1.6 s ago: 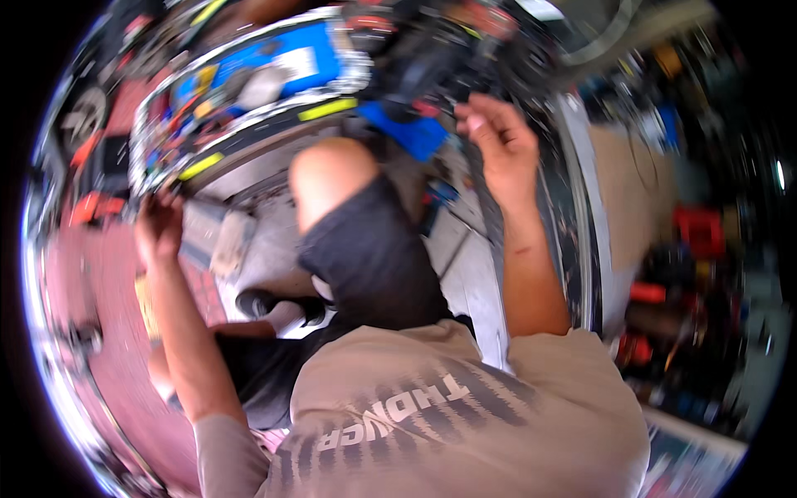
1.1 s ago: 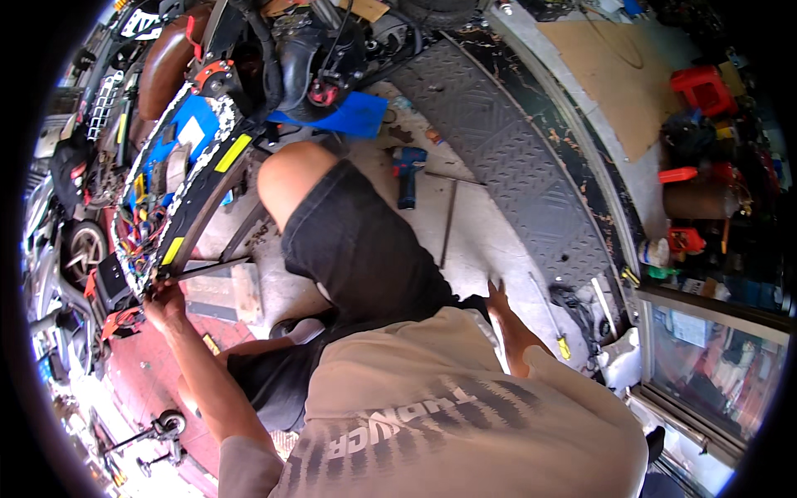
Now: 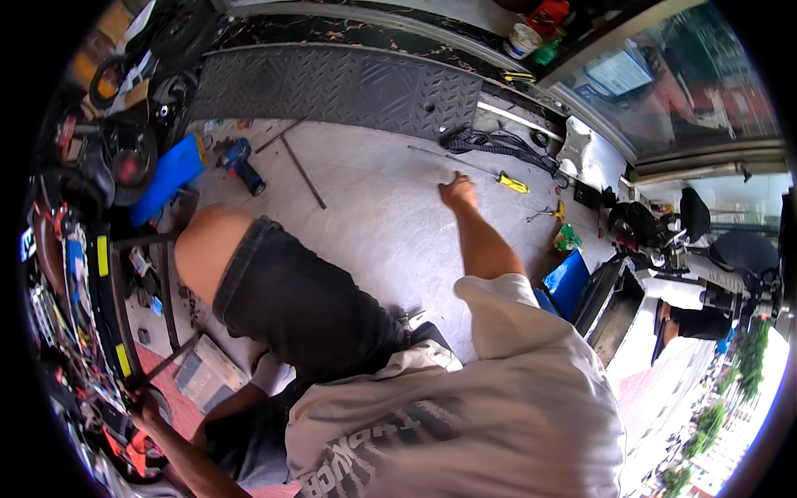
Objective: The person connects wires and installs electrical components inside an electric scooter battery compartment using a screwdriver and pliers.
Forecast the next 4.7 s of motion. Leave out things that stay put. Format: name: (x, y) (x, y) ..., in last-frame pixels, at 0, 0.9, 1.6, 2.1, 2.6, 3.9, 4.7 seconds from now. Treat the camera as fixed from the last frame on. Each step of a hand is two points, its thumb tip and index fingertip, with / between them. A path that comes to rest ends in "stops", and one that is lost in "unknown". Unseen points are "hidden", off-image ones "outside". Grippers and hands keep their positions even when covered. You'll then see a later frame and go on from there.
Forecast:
long yellow-handled screwdriver: (479, 171) (478, 214) (223, 397) (191, 412) (188, 422) (177, 430) (182, 438)
left hand: (122, 387)/(117, 376) (132, 391)/(125, 379) (133, 386)/(130, 371) (130, 394)/(129, 377) (127, 395)/(127, 378) (134, 383)/(143, 378) (136, 385)/(140, 382)
right hand: (440, 188)/(461, 175) (482, 223)/(492, 221) (272, 421)/(256, 370) (259, 424)/(244, 402) (249, 437)/(240, 411) (246, 428)/(244, 413) (240, 437)/(239, 421)

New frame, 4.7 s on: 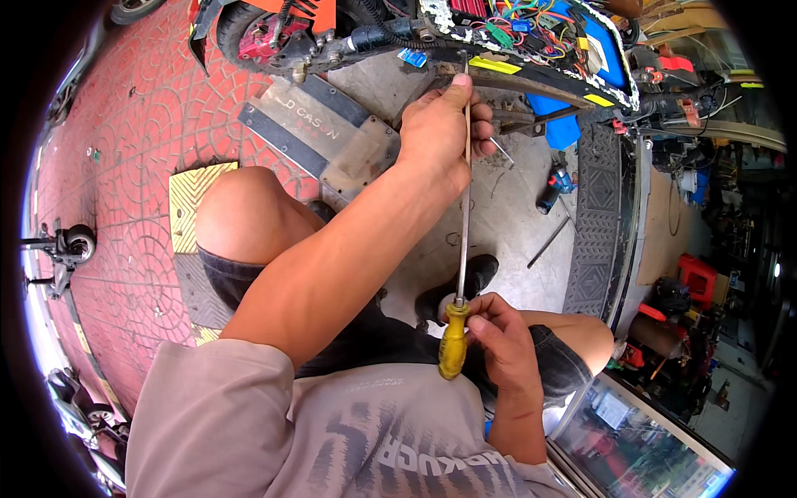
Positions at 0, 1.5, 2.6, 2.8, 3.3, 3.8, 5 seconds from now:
long yellow-handled screwdriver: (464, 230) (481, 226) (497, 217) (556, 238) (568, 232) (546, 202) (483, 232)
left hand: (464, 76)/(478, 97) (468, 74)/(482, 103) (459, 53)/(473, 61) (459, 64)/(474, 72) (431, 164)/(428, 169) outside (401, 42)/(407, 52)
right hand: (470, 325)/(466, 306) (469, 276)/(458, 275) (469, 278)/(496, 284) (517, 280)/(523, 288) (550, 233)/(532, 241) (514, 220)/(501, 229) (477, 202)/(477, 200)

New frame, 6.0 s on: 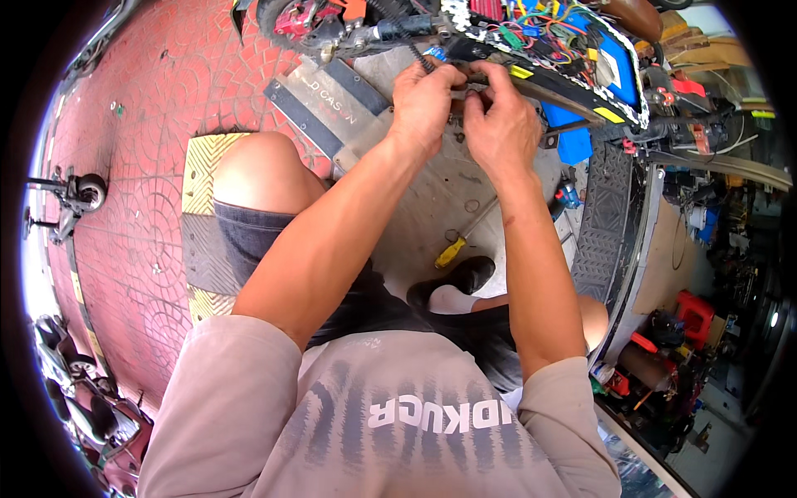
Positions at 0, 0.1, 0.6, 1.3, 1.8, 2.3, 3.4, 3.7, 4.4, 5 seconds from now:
black spiral-wrapped cable: (420, 56) (425, 57) (439, 61) (440, 56) (435, 61) (435, 46) (427, 48) (418, 40) (431, 50) (433, 51)
left hand: (453, 73)/(457, 67) (446, 72)/(454, 61) (457, 37)/(467, 46) (458, 39)/(466, 45) (460, 40)/(469, 51) (458, 42)/(462, 46) (456, 45)/(472, 46) (455, 44)/(467, 46) (459, 51)/(464, 53) (463, 59)/(469, 61)
right hand: (475, 93)/(478, 68) (474, 97)/(479, 73) (472, 101)/(484, 73) (474, 100)/(483, 69) (471, 100)/(480, 71) (475, 94)/(481, 62) (464, 96)/(473, 70) (454, 95)/(467, 60) (466, 88)/(472, 67) (543, 74)/(555, 30)

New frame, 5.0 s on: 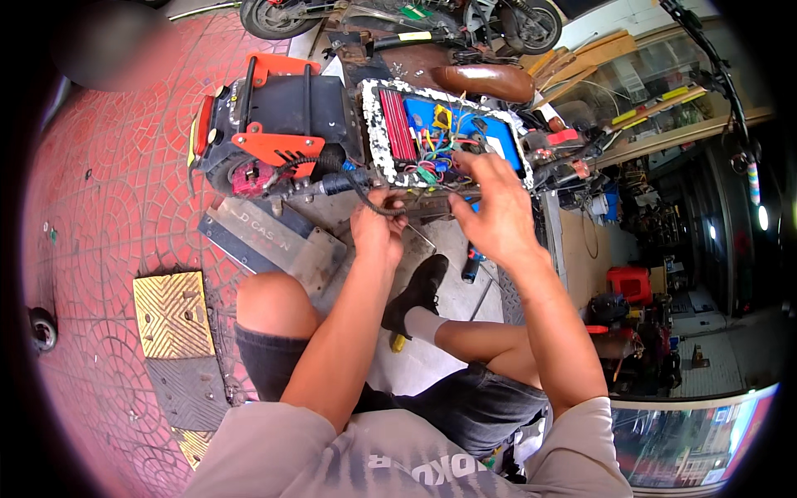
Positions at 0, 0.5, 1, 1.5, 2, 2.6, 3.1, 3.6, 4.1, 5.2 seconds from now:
black spiral-wrapped cable: (367, 202) (343, 233) (342, 232) (334, 221) (343, 204) (348, 198) (335, 199) (341, 199) (347, 200) (349, 195)
left hand: (380, 187)/(384, 187) (374, 211)/(376, 209) (375, 207)/(376, 202) (370, 206)/(371, 201) (370, 192)/(372, 192) (373, 191)/(375, 189) (358, 190)/(369, 190) (363, 190)/(372, 191) stops
right hand: (452, 201)/(457, 162) (448, 184)/(428, 150) (446, 163)/(429, 144) (451, 163)/(447, 144) (382, 95)/(391, 106) (373, 102)/(389, 112) (377, 105)/(388, 111) (372, 111)/(389, 112) (377, 121)/(396, 116) (390, 144)/(412, 130)

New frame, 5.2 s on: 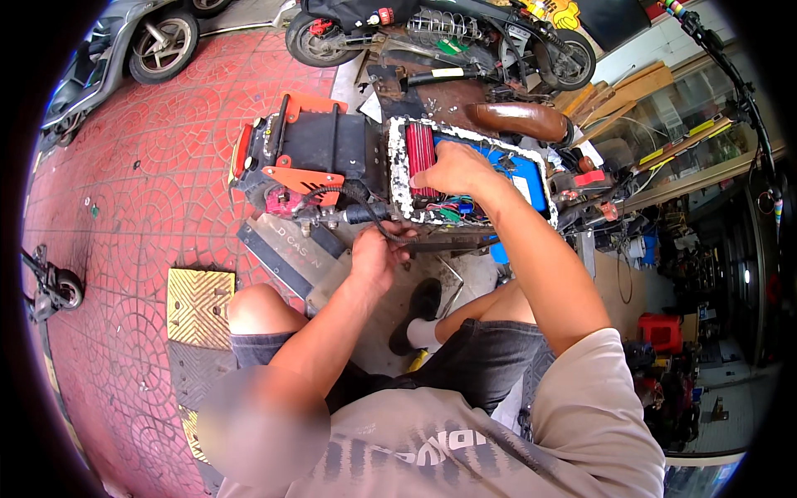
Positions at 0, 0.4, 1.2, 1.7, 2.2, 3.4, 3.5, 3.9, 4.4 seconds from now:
red finned controller box with wires: (421, 158) (420, 158) (465, 78) (555, 139) (562, 173) (540, 171) stops
black spiral-wrapped cable: (377, 224) (376, 223) (381, 224) (380, 225) (359, 231) (354, 234) stops
dark foam pad: hidden hidden hidden hidden hidden (473, 133) (509, 136) (514, 130) hidden
right hand: (416, 181)/(440, 168) (410, 182)/(427, 177) (488, 77)/(484, 84) (577, 150)/(566, 145) (581, 193)/(569, 186) (499, 150)/(503, 150) (525, 147)/(529, 145) (420, 161)/(417, 160) (416, 156)/(413, 155)

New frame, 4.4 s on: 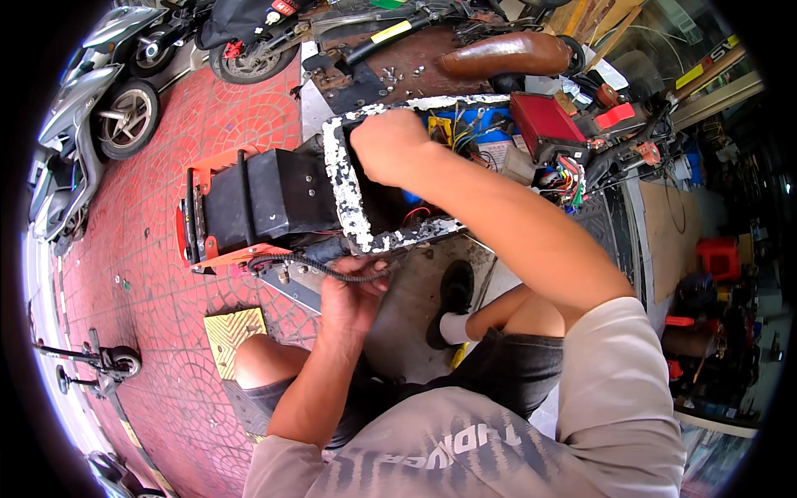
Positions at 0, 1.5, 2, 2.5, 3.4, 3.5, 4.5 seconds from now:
black spiral-wrapped cable: (327, 271) (352, 266) (351, 268) (342, 259) (343, 259) (344, 259) (334, 313)
left hand: (358, 257)/(367, 246) (364, 256)/(367, 253) (366, 253)/(370, 254) (373, 247)/(378, 244) (372, 243)/(383, 243) (372, 243)/(384, 244) (383, 278)/(385, 263)
right hand: (377, 152)/(377, 150) (403, 246)/(397, 248) (403, 258)/(402, 261) (413, 302)/(387, 250) (396, 300)/(387, 259) (397, 300)/(386, 262) (451, 200)/(429, 185)

